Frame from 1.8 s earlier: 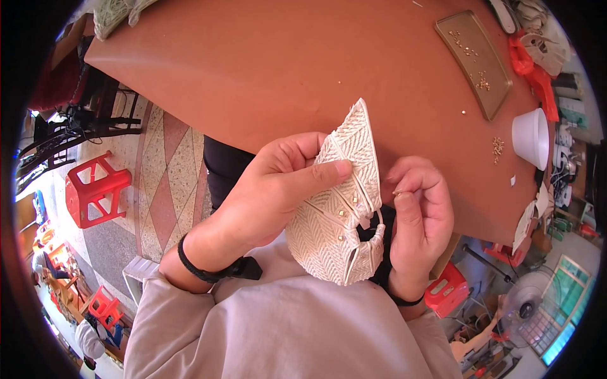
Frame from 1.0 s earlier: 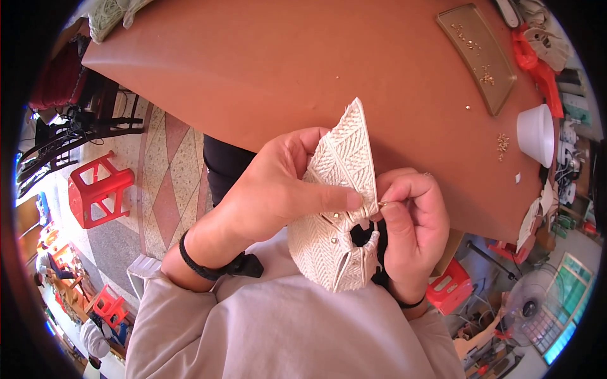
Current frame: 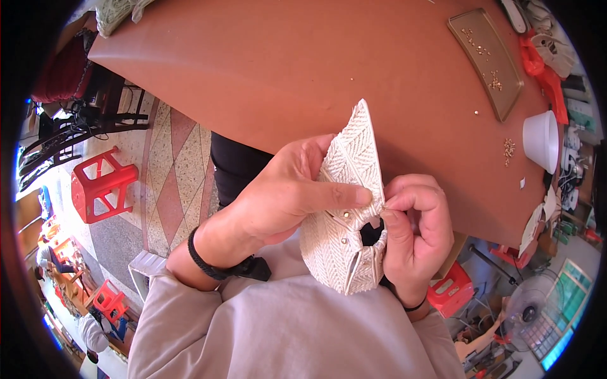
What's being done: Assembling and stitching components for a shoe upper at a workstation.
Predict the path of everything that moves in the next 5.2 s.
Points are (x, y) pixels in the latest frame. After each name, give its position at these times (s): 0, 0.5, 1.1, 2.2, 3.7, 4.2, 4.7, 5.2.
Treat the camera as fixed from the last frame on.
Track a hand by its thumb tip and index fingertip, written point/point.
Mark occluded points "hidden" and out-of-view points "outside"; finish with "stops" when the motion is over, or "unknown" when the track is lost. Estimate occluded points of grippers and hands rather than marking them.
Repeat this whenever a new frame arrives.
cream woven shoe upper: (347, 207) (344, 207) (352, 185) (339, 188) (336, 199) (342, 202) (376, 210) (349, 244)
small gold stud: (383, 208) (380, 201) (382, 192) hidden hidden hidden hidden hidden
left hand: (369, 198)/(374, 162) (364, 195)/(373, 163) (368, 188)/(358, 150) (347, 193)/(341, 157) (351, 208)/(341, 183) (359, 207)/(351, 188) (365, 223)/(369, 211) (346, 253)/(358, 234)
right hand: (377, 204)/(390, 204) (375, 200)/(389, 200) (380, 192)/(394, 190) (359, 184)/(368, 182) (364, 176)/(366, 175) (375, 180)/(373, 170) (378, 202)/(369, 184) (357, 228)/(371, 220)

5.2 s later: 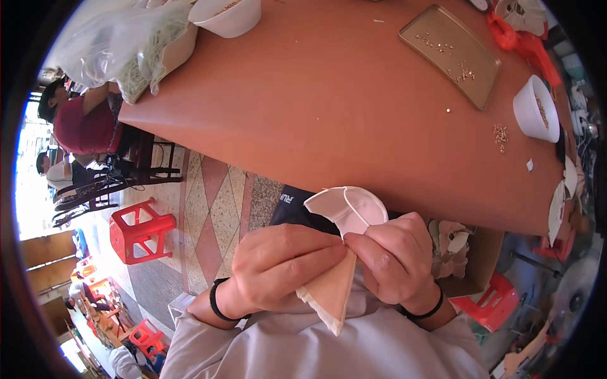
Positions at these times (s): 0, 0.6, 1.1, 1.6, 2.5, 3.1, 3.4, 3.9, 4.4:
cream woven shoe upper: (339, 256) (333, 253) (332, 255) (334, 259) (332, 262) (327, 269) (325, 271) (322, 269) (330, 237)
left hand: (338, 265)/(338, 245) (330, 264)/(334, 241) (326, 264)/(329, 241) (330, 269)/(329, 248) (331, 280)/(335, 269) (324, 288)/(336, 270) (321, 290)/(332, 274) (324, 282)/(326, 267) (334, 225)/(339, 211)
right hand: (350, 244)/(354, 233) (343, 241)/(345, 224) (343, 243)/(340, 230) (346, 251)/(342, 234) (344, 267)/(352, 264) (342, 273)/(351, 270) (342, 277)/(347, 274) (343, 272)/(345, 266) (350, 224)/(357, 218)

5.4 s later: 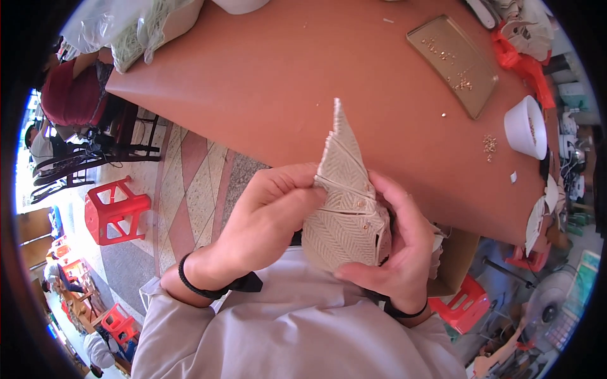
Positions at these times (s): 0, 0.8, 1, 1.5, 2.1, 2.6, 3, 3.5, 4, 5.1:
cream woven shoe upper: (345, 204) (433, 164) (438, 164) (433, 170) (429, 174) (425, 173) (424, 174) (427, 175) (426, 175) (428, 171)
left hand: (317, 184)/(352, 176) (406, 234)/(426, 187) (407, 227)/(429, 182) (410, 236)/(425, 186) (406, 232)/(412, 175) (406, 235)/(411, 172) (412, 238)/(411, 173) (407, 248)/(411, 172) (407, 246)/(409, 173) (407, 241)/(415, 170)
right hand: (330, 269)/(372, 175) (463, 175)/(440, 150) (451, 144)/(451, 124) (420, 134)/(435, 114) (418, 140)/(429, 117) (418, 136)/(428, 114) (420, 134)/(430, 115) (416, 140)/(427, 118) (415, 137)/(429, 112) (416, 129)/(427, 95)

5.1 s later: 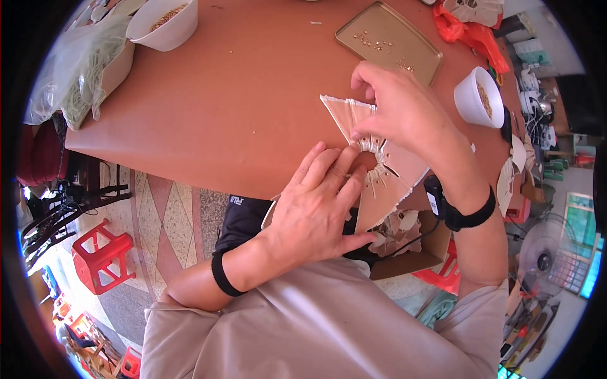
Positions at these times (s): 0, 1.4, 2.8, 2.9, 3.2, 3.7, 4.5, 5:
cream woven shoe upper: (377, 165) (377, 166) (373, 172) (374, 172) (374, 170) (347, 174) (297, 225) (292, 227)
left hand: (370, 234)/(363, 167) (367, 231)/(363, 167) (353, 236)/(362, 167) (355, 239)/(366, 167) (356, 231)/(362, 159) (333, 186)/(332, 151) (284, 213)/(272, 214) (287, 221)/(286, 212)
right hand: (359, 125)/(365, 89) (361, 135)/(368, 97) (360, 139)/(367, 102) (359, 137)/(368, 101) (357, 134)/(364, 96) (358, 176)/(379, 160) (322, 278)/(322, 243) (303, 218)/(301, 211)

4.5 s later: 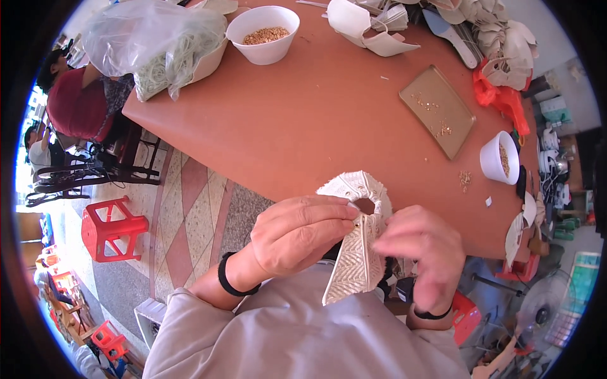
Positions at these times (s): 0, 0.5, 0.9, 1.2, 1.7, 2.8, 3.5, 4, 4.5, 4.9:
cream woven shoe upper: (358, 232) (351, 234) (345, 221) (351, 229) (352, 219) (363, 74) outside outside outside (250, 0)
left hand: (348, 223)/(344, 219) (345, 231)/(350, 222) (342, 238)/(349, 232) (339, 237)/(350, 235) (324, 190)/(332, 178) (347, 54)/(351, 57) unknown
right hand: (375, 271)/(380, 245) (362, 229)/(364, 221) (357, 237)/(360, 231) (358, 239)/(363, 231) (466, 201)/(466, 202) (472, 198)/(475, 196) (472, 199)/(474, 199) (470, 203)/(472, 204) stops

